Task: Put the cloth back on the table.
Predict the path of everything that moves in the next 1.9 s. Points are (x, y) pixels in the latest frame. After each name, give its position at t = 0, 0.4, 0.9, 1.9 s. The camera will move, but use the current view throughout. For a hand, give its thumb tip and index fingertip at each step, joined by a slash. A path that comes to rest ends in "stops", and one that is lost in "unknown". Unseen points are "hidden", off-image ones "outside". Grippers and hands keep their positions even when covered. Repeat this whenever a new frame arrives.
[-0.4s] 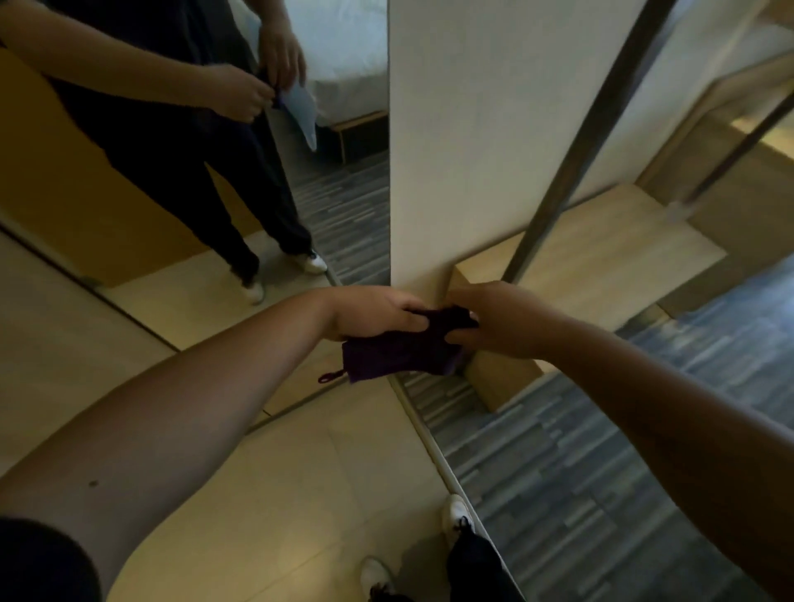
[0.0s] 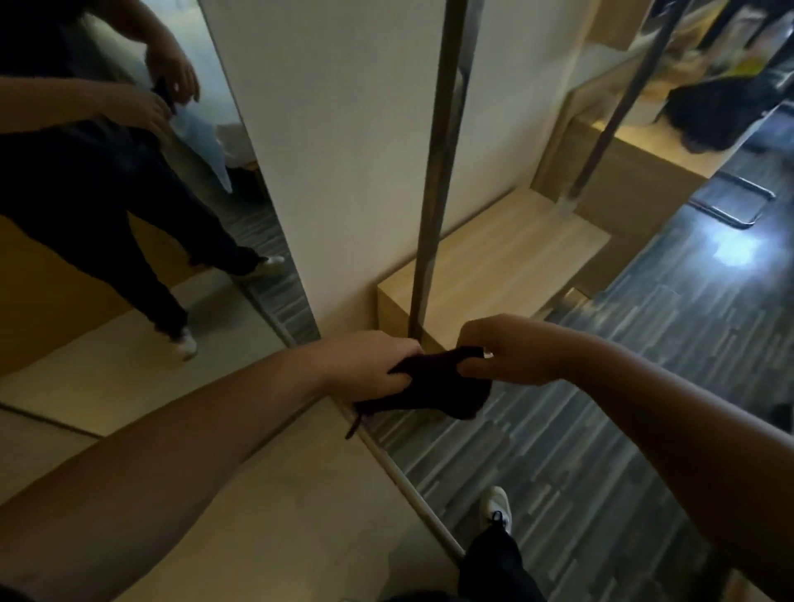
purple cloth: (428, 384) (531, 314) (517, 327) (474, 332)
left hand: (415, 377)/(423, 371) (523, 310)/(516, 309) (494, 331)/(493, 330) (475, 359)/(459, 337)
right hand: (460, 365)/(462, 366) (555, 309)/(550, 304) (536, 319)/(529, 322) (501, 357)/(492, 332)

